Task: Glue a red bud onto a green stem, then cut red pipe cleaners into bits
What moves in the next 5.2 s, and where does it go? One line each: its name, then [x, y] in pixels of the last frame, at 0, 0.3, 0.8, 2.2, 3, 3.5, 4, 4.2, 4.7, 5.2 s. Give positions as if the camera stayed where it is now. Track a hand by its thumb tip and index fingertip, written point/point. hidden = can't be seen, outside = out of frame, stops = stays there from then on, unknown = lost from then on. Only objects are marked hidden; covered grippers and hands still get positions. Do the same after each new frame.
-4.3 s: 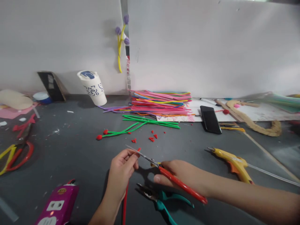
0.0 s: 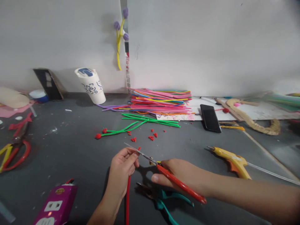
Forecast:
red-handled scissors: [163, 170] [163, 170] [160, 169] [153, 148] [167, 169] [164, 170] [162, 168] [159, 168] [160, 166] [151, 153]
red pipe cleaner: [128, 185] [128, 185] [128, 186] [131, 191] [129, 186] [128, 186] [128, 184] [128, 184] [128, 188] [132, 191]
left hand: [138, 152]/[137, 155] [138, 153]/[137, 156] [139, 154]/[136, 162] [147, 158]/[144, 165] [140, 153]/[140, 156] [138, 152]/[138, 156] [138, 152]/[137, 157] [137, 152]/[136, 157] [139, 154]/[136, 161] [146, 160]/[144, 164]
right hand: [152, 178]/[165, 181] [151, 178]/[165, 181] [149, 171]/[166, 181] [148, 157]/[151, 158] [157, 175]/[169, 180] [154, 177]/[167, 181] [151, 173]/[166, 182] [149, 170]/[165, 180] [148, 167]/[165, 181] [147, 161]/[149, 162]

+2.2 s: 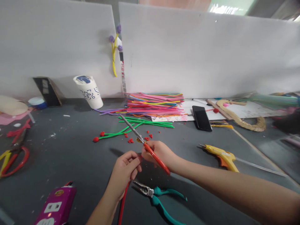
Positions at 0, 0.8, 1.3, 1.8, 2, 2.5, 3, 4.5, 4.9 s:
red-handled scissors: [148, 148] [160, 166] [157, 166] [155, 165] [153, 165] [154, 163] [146, 152] [157, 167] [157, 168]
red pipe cleaner: [127, 187] [125, 183] [124, 183] [125, 182] [125, 182] [125, 186] [128, 188] [124, 183] [125, 183]
left hand: [142, 156]/[139, 163] [135, 152]/[135, 155] [134, 151]/[134, 155] [133, 152]/[133, 156] [133, 152]/[132, 157] [135, 153]/[133, 160] [141, 159]/[139, 162] [132, 151]/[132, 155] [132, 151]/[132, 155]
right hand: [143, 156]/[146, 156] [150, 171]/[163, 177] [148, 173]/[161, 177] [145, 170]/[160, 178] [144, 167]/[159, 176] [143, 166]/[159, 177] [142, 160]/[144, 160] [147, 173]/[159, 177] [147, 173]/[159, 176]

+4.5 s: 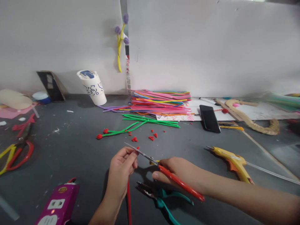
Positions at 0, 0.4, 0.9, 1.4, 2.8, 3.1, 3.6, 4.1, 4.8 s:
red-handled scissors: [163, 169] [162, 170] [160, 168] [158, 164] [158, 154] [165, 169] [165, 167] [163, 170] [161, 169]
right hand: [153, 176]/[165, 180] [153, 175]/[165, 178] [149, 172]/[161, 177] [146, 165]/[164, 179] [149, 162]/[159, 162] [155, 174]/[166, 176] [154, 173]/[165, 181] [153, 176]/[164, 179] [149, 172]/[161, 178]

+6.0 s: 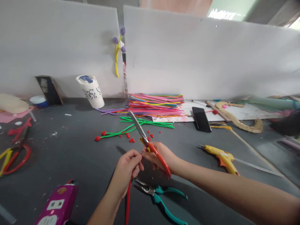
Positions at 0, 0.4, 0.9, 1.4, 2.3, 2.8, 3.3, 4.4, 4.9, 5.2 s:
red-handled scissors: [150, 146] [152, 146] [157, 141] [149, 147] [160, 166] [158, 165] [155, 163] [146, 147] [151, 145] [159, 165]
red pipe cleaner: [129, 185] [130, 184] [126, 179] [127, 188] [127, 180] [127, 181] [127, 180] [129, 184] [127, 182] [127, 176]
left hand: [141, 154]/[140, 162] [143, 155]/[141, 161] [136, 150]/[135, 154] [144, 154]/[142, 158] [134, 150]/[135, 154] [134, 150]/[135, 153] [134, 149]/[135, 153] [143, 154]/[141, 159] [139, 152]/[138, 157] [132, 149]/[132, 153]
right hand: [145, 157]/[145, 157] [147, 156]/[148, 158] [148, 150]/[151, 153] [145, 153]/[146, 155] [149, 170]/[161, 176] [148, 170]/[160, 175] [144, 166]/[158, 175] [142, 154]/[145, 155] [143, 151]/[153, 155] [150, 169]/[162, 171]

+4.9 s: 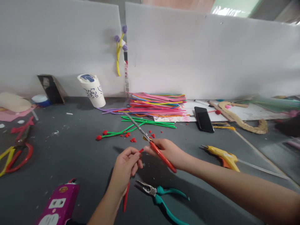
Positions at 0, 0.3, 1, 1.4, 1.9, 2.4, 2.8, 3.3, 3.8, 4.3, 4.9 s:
red-handled scissors: [152, 145] [161, 165] [158, 167] [157, 166] [157, 163] [151, 150] [158, 146] [161, 149] [161, 165] [160, 166] [156, 162]
left hand: [140, 152]/[140, 157] [134, 149]/[134, 153] [135, 150]/[136, 153] [136, 150]/[136, 154] [137, 152]/[136, 158] [146, 158]/[146, 163] [148, 159]/[146, 163] [140, 153]/[140, 156] [137, 151]/[137, 155] stops
right hand: [145, 152]/[154, 156] [151, 170]/[163, 172] [147, 172]/[159, 175] [148, 167]/[157, 176] [146, 164]/[162, 179] [148, 159]/[151, 158] [147, 156]/[151, 156] [151, 158]/[159, 157] [151, 170]/[162, 175] [150, 172]/[161, 176] [144, 164]/[162, 176]

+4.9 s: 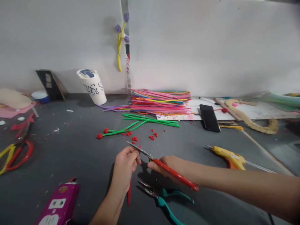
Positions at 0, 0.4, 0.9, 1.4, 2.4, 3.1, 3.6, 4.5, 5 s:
red-handled scissors: [159, 164] [161, 153] [154, 148] [166, 169] [170, 158] [152, 150] [164, 156] [164, 169] [164, 168]
red pipe cleaner: [130, 182] [132, 181] [132, 191] [129, 180] [131, 186] [130, 194] [129, 179] [129, 183] [129, 185]
left hand: [139, 150]/[138, 156] [143, 153]/[142, 156] [149, 158]/[146, 165] [138, 152]/[138, 154] [144, 153]/[144, 158] [148, 156]/[147, 160] [139, 150]/[138, 155] stops
right hand: [147, 165]/[165, 178] [150, 159]/[161, 166] [150, 158]/[152, 158] [156, 177]/[167, 176] [158, 163]/[171, 171] [149, 156]/[151, 157] [154, 164]/[165, 164] [155, 176]/[165, 176] [155, 175]/[165, 177]

